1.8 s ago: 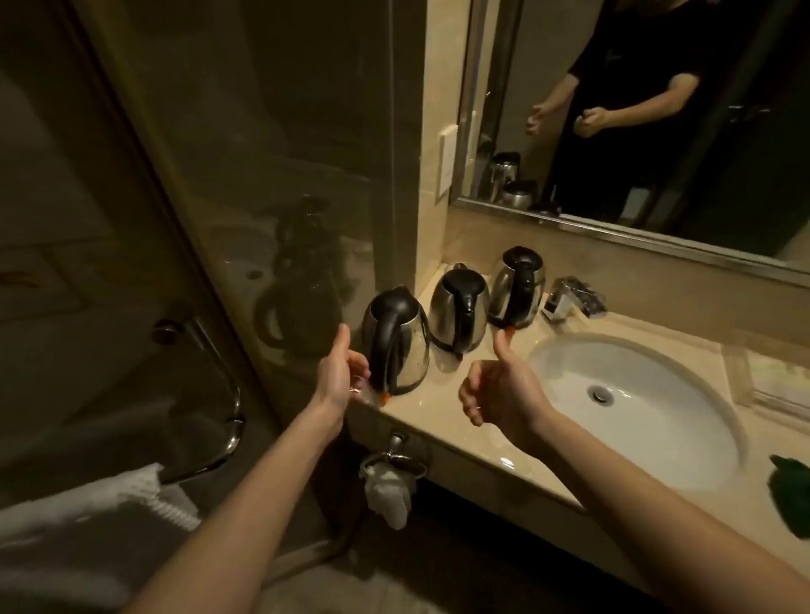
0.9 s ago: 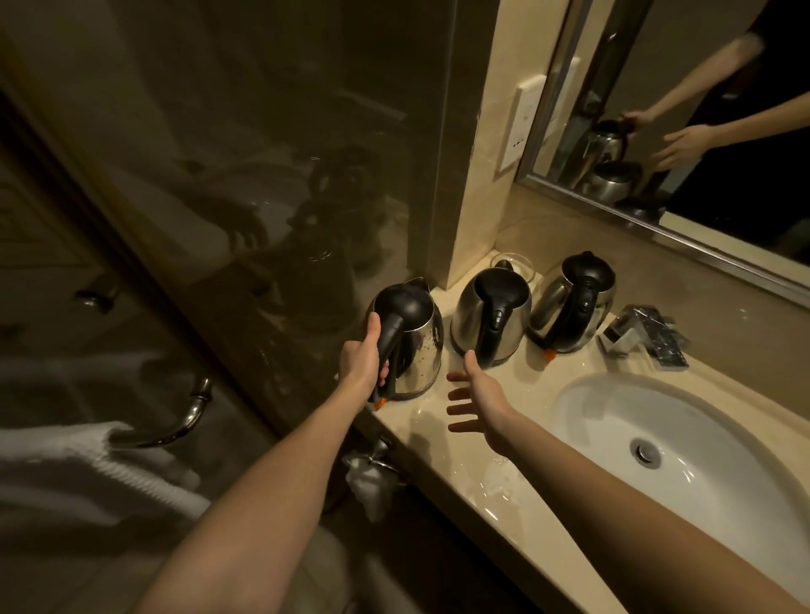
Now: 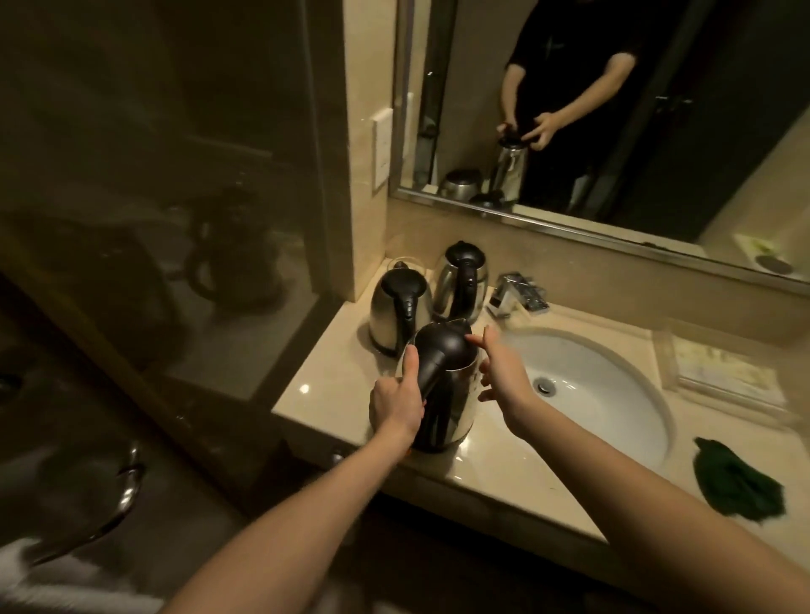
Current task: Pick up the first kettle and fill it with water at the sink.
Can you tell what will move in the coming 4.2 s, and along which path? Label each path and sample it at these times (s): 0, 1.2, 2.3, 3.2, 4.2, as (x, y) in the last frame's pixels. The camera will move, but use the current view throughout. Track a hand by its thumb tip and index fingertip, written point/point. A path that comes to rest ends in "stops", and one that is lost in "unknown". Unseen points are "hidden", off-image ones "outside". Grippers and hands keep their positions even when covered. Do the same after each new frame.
steel kettle with black lid and handle: (440, 385) (558, 370) (538, 381) (525, 356) (528, 354)
left hand: (410, 347)/(423, 389) (546, 322)/(541, 353) (513, 336)/(535, 372) (498, 318)/(511, 334) (501, 317)/(509, 331)
right hand: (494, 324)/(464, 333) (675, 290)/(630, 292) (609, 284)/(578, 297) (557, 271)/(541, 287) (564, 272)/(542, 292)

